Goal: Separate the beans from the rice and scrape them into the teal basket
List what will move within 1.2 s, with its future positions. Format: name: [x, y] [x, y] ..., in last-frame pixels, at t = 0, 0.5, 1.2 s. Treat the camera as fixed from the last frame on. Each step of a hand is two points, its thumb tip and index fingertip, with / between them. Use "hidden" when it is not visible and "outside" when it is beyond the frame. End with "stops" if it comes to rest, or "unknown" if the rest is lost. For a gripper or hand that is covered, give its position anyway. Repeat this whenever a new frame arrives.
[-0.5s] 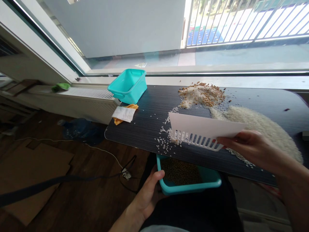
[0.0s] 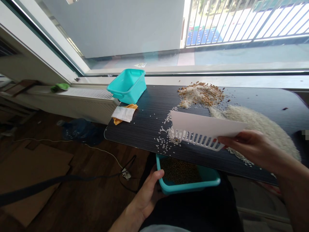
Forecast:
white slotted plastic scraper: [205, 130] [204, 134] [206, 149]
right hand: [220, 140]/[217, 141] [218, 143]/[217, 144] [224, 160]/[217, 156]

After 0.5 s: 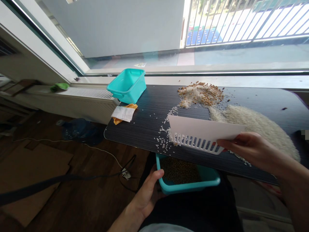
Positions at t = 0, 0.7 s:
white slotted plastic scraper: [204, 134] [206, 149]
right hand: [218, 143]/[217, 143] [224, 159]/[217, 156]

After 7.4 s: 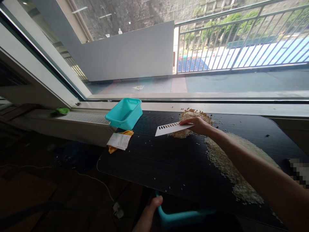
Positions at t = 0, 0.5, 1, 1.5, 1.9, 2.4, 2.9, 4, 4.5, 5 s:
white slotted plastic scraper: [174, 129] [174, 134] [173, 139] [174, 140] [174, 140] [174, 138] [165, 125] hidden [150, 153] [165, 135]
teal basket with beans: [183, 211] [177, 207] [167, 206] [150, 203] [150, 204] [152, 203] [151, 204] [148, 202] [154, 206] [169, 214]
mixed beans and rice: [192, 121] [193, 124] [190, 128] [185, 131] [184, 131] [183, 130] [179, 135] [179, 135] [179, 135] [188, 124]
left hand: [160, 194]/[165, 191] [149, 194]/[158, 189] [139, 195]/[150, 195] [122, 193]/[134, 192] [122, 192]/[135, 191] [124, 192]/[136, 191] [123, 192]/[135, 192] [121, 192]/[131, 195] [125, 195]/[138, 197] [138, 195]/[150, 199]
right hand: [183, 127]/[179, 125] [183, 132]/[179, 130] [183, 138]/[179, 135] [184, 139]/[179, 137] [183, 139]/[179, 137] [182, 135]/[179, 133] [174, 122]/[173, 120] unknown

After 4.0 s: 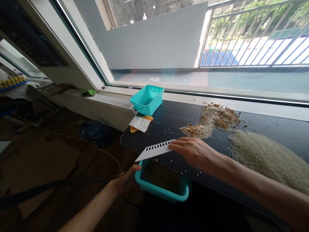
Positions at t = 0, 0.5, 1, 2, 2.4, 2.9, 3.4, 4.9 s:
white slotted plastic scraper: hidden [175, 136] [187, 124] [192, 153] [194, 161] [208, 146] [210, 164] hidden
teal basket with beans: [163, 180] [168, 184] [183, 193] [195, 201] [196, 202] [192, 199] [198, 204] [204, 203]
mixed beans and rice: [213, 121] [213, 121] [216, 116] [219, 122] [219, 124] [212, 127] stops
left hand: [141, 166]/[148, 171] [145, 169]/[153, 174] [156, 171]/[164, 178] [167, 175]/[175, 181] [168, 177]/[176, 182] [166, 176]/[173, 183] [171, 179]/[177, 185] [174, 186]/[182, 188]

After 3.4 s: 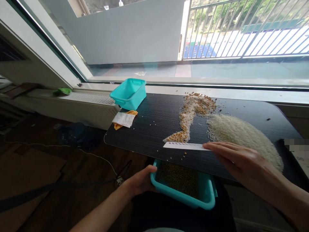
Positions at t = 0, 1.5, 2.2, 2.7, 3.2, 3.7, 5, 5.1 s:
white slotted plastic scraper: [188, 146] hidden hidden [215, 139] [199, 139] [201, 142] [191, 166] [198, 159]
teal basket with beans: [182, 184] [187, 182] stops
left hand: [157, 167]/[165, 172] [160, 173]/[169, 174] stops

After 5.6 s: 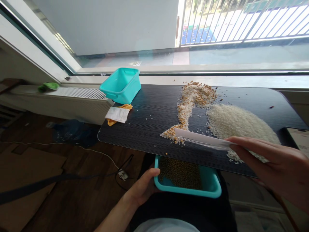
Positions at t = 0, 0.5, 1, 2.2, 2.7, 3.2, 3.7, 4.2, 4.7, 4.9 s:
white slotted plastic scraper: [205, 140] [201, 141] [200, 138] [199, 148] [198, 151] [198, 149] [192, 155] [189, 157] [192, 156] [200, 156]
right hand: [235, 149]/[225, 141] [232, 150]/[222, 143] [230, 148]/[219, 141] [228, 156]/[217, 149] [232, 161]/[220, 152] [230, 159]/[219, 153] [225, 160]/[214, 155] [221, 161]/[209, 156] [227, 166]/[213, 158] [236, 167]/[222, 158]

